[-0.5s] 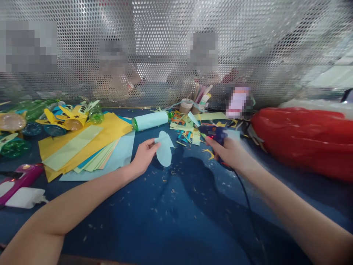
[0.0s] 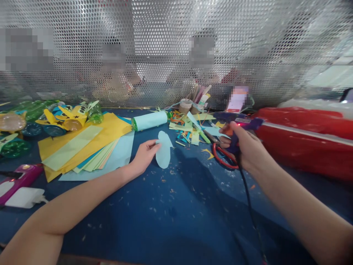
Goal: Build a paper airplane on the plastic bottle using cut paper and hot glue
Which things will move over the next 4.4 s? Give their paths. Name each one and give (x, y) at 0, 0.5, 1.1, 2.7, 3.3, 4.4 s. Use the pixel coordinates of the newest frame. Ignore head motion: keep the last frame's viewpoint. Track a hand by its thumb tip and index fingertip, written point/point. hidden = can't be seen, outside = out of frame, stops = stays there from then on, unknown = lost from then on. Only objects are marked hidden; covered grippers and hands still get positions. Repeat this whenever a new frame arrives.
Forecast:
dark blue hot glue gun: (238, 127) (236, 128) (272, 123) (198, 155) (198, 155) (201, 151)
light blue paper wing: (163, 155) (194, 133) (192, 124) (177, 151) (177, 151) (176, 148)
left hand: (162, 144)/(165, 143) (200, 127)/(201, 126) (201, 116)/(202, 117) (176, 141)/(179, 142) (176, 141)/(178, 143) (174, 140)/(175, 136)
right hand: (227, 122)/(226, 130) (224, 123)/(221, 132) (253, 116)/(244, 127) (186, 159)/(192, 165) (186, 159)/(189, 164) (190, 155)/(193, 164)

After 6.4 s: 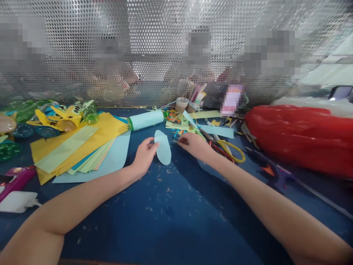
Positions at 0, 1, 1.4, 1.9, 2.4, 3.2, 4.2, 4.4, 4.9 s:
light blue paper wing: (163, 150) (167, 156) stops
left hand: (162, 142)/(161, 140) (167, 146)/(169, 141) (168, 147)/(169, 142) (164, 141)/(168, 144) (164, 141)/(167, 140) (164, 142)/(163, 139) (164, 145)/(167, 145) (164, 146)/(169, 147) (163, 145)/(167, 145)
right hand: (179, 142)/(179, 143) (171, 142)/(168, 145) (171, 142)/(168, 145) (170, 142)/(173, 137) (168, 143)/(170, 142) (169, 144)/(169, 141) (172, 137)/(169, 142) (168, 144)/(169, 145) (172, 146)/(167, 144)

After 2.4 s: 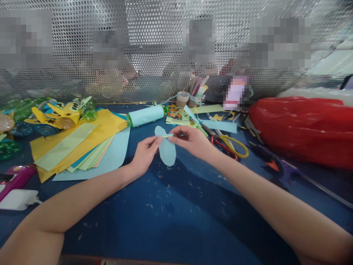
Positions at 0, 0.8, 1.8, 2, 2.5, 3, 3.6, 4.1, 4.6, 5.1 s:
left hand: (163, 137)/(167, 135) (163, 137)/(162, 135) (163, 141)/(166, 141) (164, 142)/(169, 143) (162, 141)/(166, 141) (162, 141)/(166, 141) (165, 139)/(162, 138) (158, 136)/(161, 133) (165, 140)/(164, 139) (160, 137)/(163, 135)
right hand: (168, 138)/(170, 137) (169, 139)/(168, 136) (171, 132)/(169, 138) (168, 140)/(169, 141) (172, 141)/(167, 140) (171, 139)/(167, 141) (171, 140)/(169, 141) (173, 136)/(171, 138) (169, 141)/(168, 141) (174, 138)/(167, 134)

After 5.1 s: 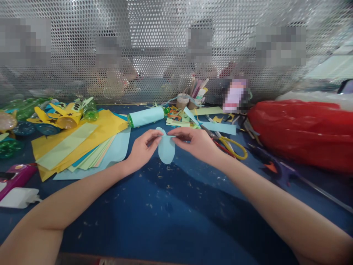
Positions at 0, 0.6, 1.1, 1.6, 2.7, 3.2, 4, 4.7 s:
light blue paper wing: (167, 149) (164, 148) (163, 148) (160, 134) (176, 152) (179, 147) (175, 154) (175, 154)
light blue paper wing: (161, 131) (161, 131) (161, 131) (161, 131) (161, 131) (161, 141) (161, 144) (168, 154)
left hand: (160, 138)/(163, 136) (162, 137)/(162, 134) (162, 137)/(162, 135) (166, 139)/(166, 141) (162, 140)/(163, 137) (161, 149)/(162, 140) (153, 131)/(159, 140) (159, 134)/(167, 146)
right hand: (173, 139)/(167, 135) (173, 137)/(170, 135) (172, 138)/(169, 136) (173, 142)/(167, 139) (173, 137)/(171, 135) (179, 135)/(179, 134) (184, 135)/(188, 137) (168, 144)/(169, 145)

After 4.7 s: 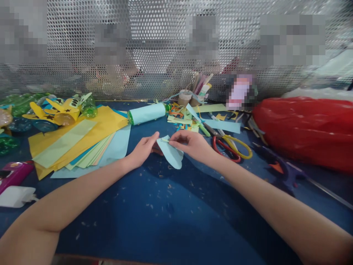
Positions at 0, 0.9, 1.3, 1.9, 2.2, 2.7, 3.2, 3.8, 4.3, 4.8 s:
dark blue hot glue gun: (285, 169) (285, 169) (285, 169) (285, 169) (285, 169) (285, 169) (285, 169) (288, 167) (324, 148) (200, 133)
light blue paper wing: (171, 153) (168, 156) (167, 156) (167, 154) (167, 155) (167, 154) (164, 153) (164, 152) (163, 148) (156, 141)
small pale green paper strip: (166, 140) (165, 141) (164, 141) (166, 139) (166, 140) (167, 138) (168, 138) (166, 137) (163, 134) (155, 128)
left hand: (160, 132)/(168, 144) (167, 144)/(167, 139) (167, 144)/(167, 139) (167, 143)/(167, 137) (167, 143)/(167, 138) (165, 140)/(165, 137) (164, 138)/(165, 137) (164, 137)/(163, 137) (160, 135)/(160, 134) (154, 131)/(155, 131)
right hand: (169, 142)/(170, 143) (172, 140)/(170, 142) (170, 142)/(170, 143) (170, 141)/(172, 142) (170, 142)/(172, 142) (171, 139)/(173, 138) (176, 139)/(177, 138) (273, 168)/(301, 189) (316, 151)/(298, 161) (185, 134)/(180, 138)

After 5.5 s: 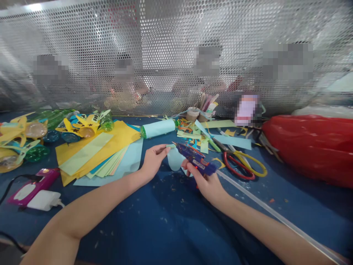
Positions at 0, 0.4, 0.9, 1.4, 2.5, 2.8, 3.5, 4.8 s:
right hand: (187, 163)/(185, 168) (185, 166)/(182, 162) (183, 167)/(181, 163) (183, 165)/(183, 163) (181, 166)/(181, 165) (183, 165)/(182, 163) (185, 163)/(185, 161) (187, 161)/(186, 158)

